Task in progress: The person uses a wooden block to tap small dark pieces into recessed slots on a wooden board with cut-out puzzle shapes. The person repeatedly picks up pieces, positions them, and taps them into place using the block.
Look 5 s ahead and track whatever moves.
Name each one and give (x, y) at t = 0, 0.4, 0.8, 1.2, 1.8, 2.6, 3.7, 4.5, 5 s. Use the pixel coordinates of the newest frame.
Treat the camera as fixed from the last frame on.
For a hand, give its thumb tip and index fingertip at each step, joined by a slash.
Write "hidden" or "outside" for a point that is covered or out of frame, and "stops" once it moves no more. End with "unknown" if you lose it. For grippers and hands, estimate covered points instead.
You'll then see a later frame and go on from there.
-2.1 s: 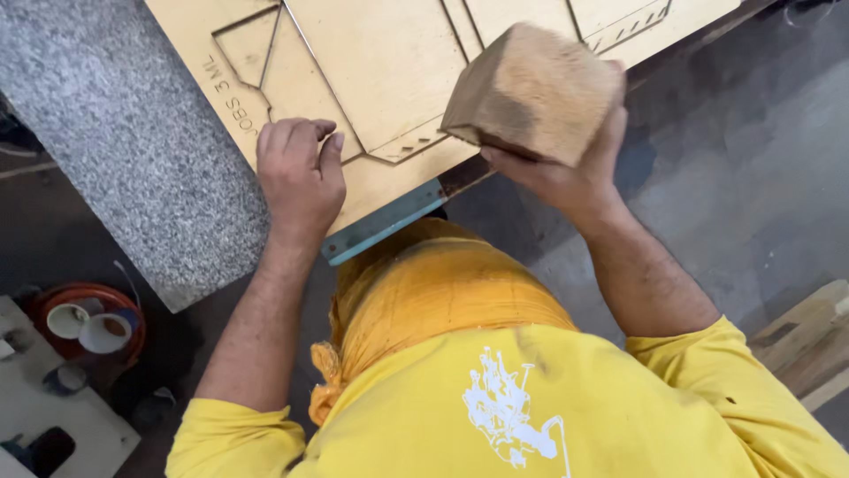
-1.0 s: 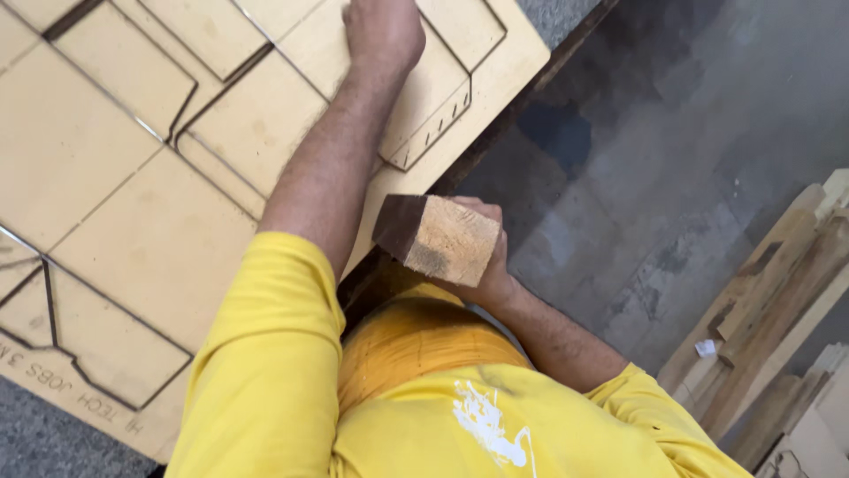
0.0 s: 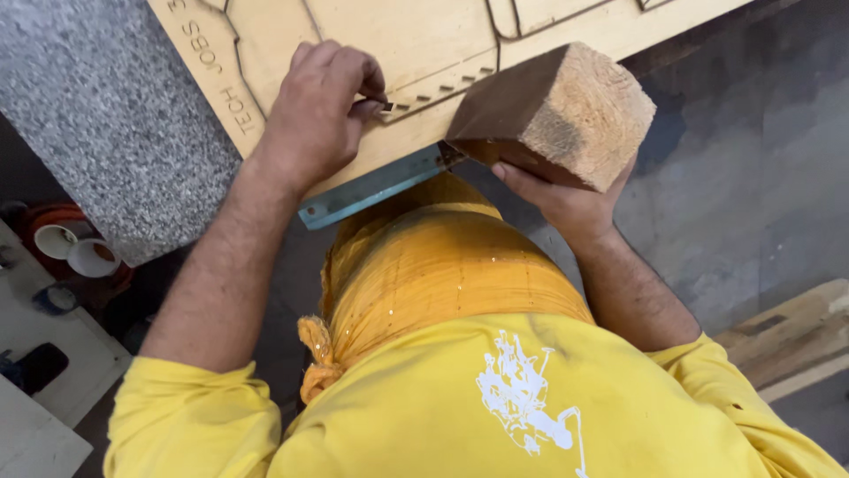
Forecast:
wooden block: (554, 117) (534, 118) (528, 107) (477, 102) (478, 113) (584, 208) (769, 40) outside outside
plywood die board with slots: (398, 46) (398, 46) (398, 46) (398, 46) (398, 46) (398, 46) (398, 46) (398, 46) outside
left hand: (374, 105)/(371, 85) (384, 98)/(377, 91) (376, 97)/(383, 94) (382, 98)/(381, 98) (397, 109)/(391, 85) (351, 111)/(344, 97) (367, 138)/(360, 131) (469, 85)/(447, 62) (615, 70)/outside
right hand: (504, 170)/(544, 117) (485, 172)/(534, 108) (477, 165)/(539, 93) (451, 156)/(539, 76) (462, 133)/(552, 67) (501, 170)/(578, 101) (572, 113)/(641, 17) outside outside

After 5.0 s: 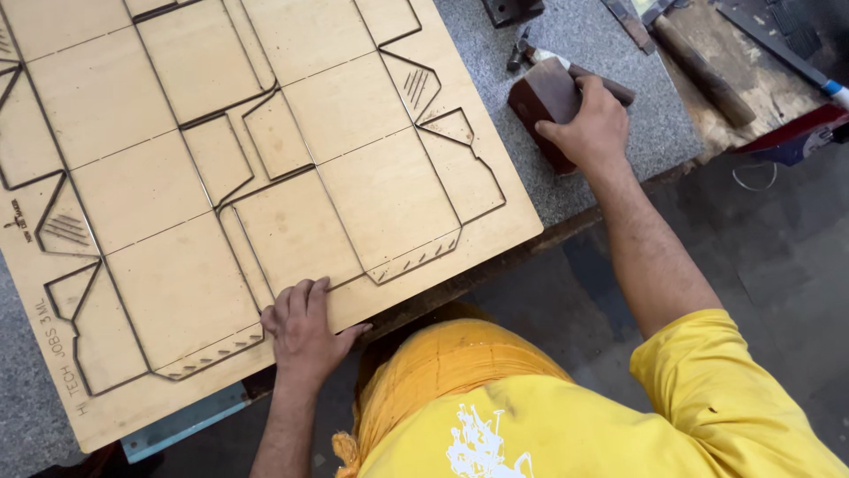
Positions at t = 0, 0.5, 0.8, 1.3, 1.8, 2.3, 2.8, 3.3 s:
wooden block: (548, 109) (532, 113) (515, 118) (638, 103) stops
plywood die board with slots: (232, 173) (226, 192) (242, 251) (326, 185) (276, 218) stops
stack of notched steel strips: hidden hidden hidden hidden outside outside (542, 173) (394, 258)
left hand: (364, 329)/(325, 282) (380, 330)/(349, 299) (402, 383)/(368, 352) (417, 324)/(389, 303) (546, 260)/(535, 237) (561, 246)/(546, 228) (570, 206)/(539, 180) (396, 263)/(389, 247)
right hand: (539, 128)/(580, 82) (529, 118)/(562, 74) (505, 124)/(535, 76) (652, 110)/(674, 86) (819, 28)/outside (840, 8)/outside (559, 186)/(540, 167) (534, 149)/(544, 107)

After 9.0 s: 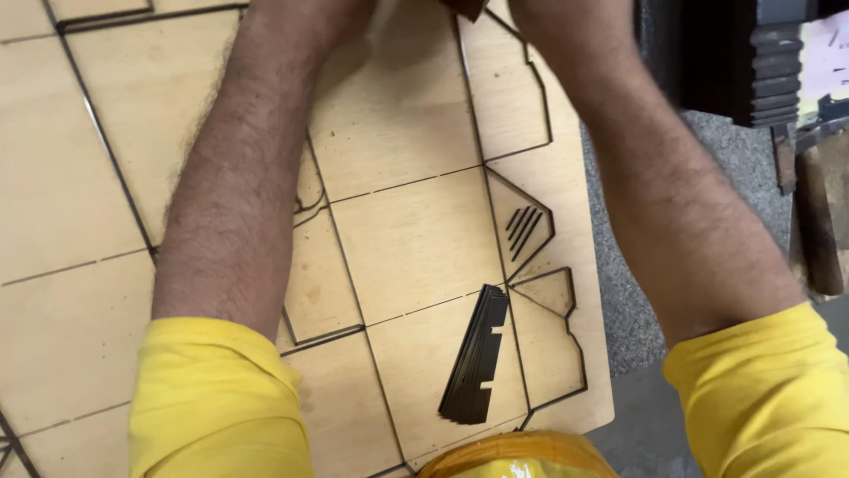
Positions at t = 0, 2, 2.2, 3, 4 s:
wooden block: hidden hidden hidden (739, 150) (737, 206)
stack of notched steel strips: (475, 356) (475, 356) (475, 356) (475, 356) (535, 251)

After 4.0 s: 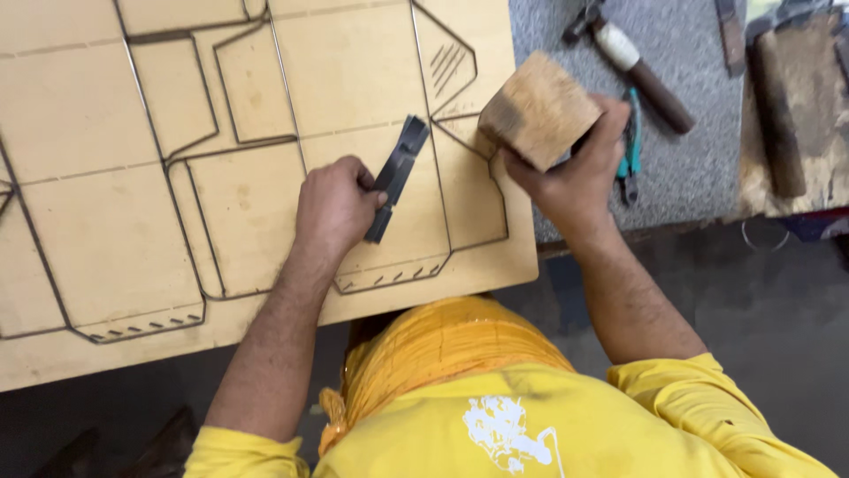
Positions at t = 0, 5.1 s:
wooden block: (540, 113) (391, 48)
left hand: (384, 197)/(367, 183) (259, 62)/(234, 19)
right hand: (505, 146)/(582, 108) (400, 46)/(419, 40)

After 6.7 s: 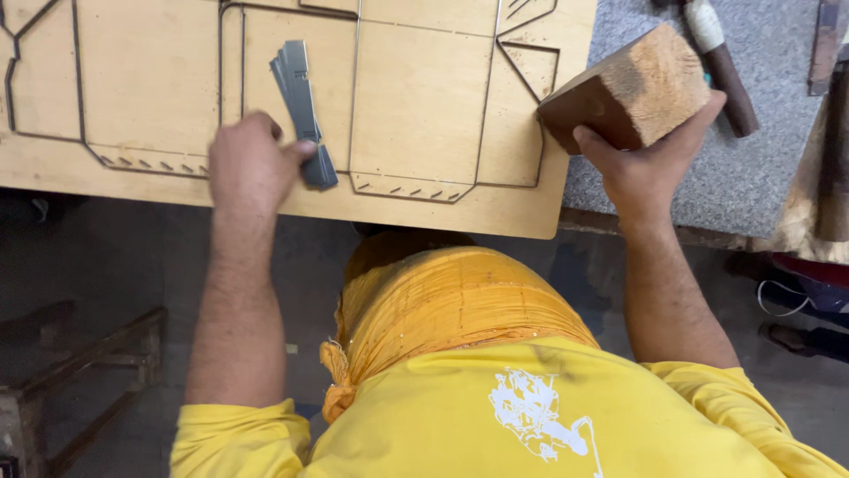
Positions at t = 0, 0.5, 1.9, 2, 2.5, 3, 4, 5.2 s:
wooden block: (624, 96) (598, 124) (535, 115) (543, 100) outside (492, 4) outside (610, 53)
stack of notched steel strips: (304, 116) (284, 132) (291, 148) stops
single notched steel strip: hidden hidden (423, 52) (422, 52) (415, 48) (408, 42) (443, 43) (443, 43)
left hand: (311, 150)/(275, 134) (265, 100)/(281, 96) (367, 27)/(391, 39) (364, 28)/(388, 38) (357, 31)/(374, 38) (374, 28)/(383, 32) (355, 30)/outside (379, 26)/(372, 23)
right hand: (589, 137)/(688, 90) (552, 157)/(659, 114) (492, 149)/(578, 120) (498, 135)/(590, 103) (474, 26)/outside (444, 28)/outside (460, 26)/outside (517, 49)/(610, 6)

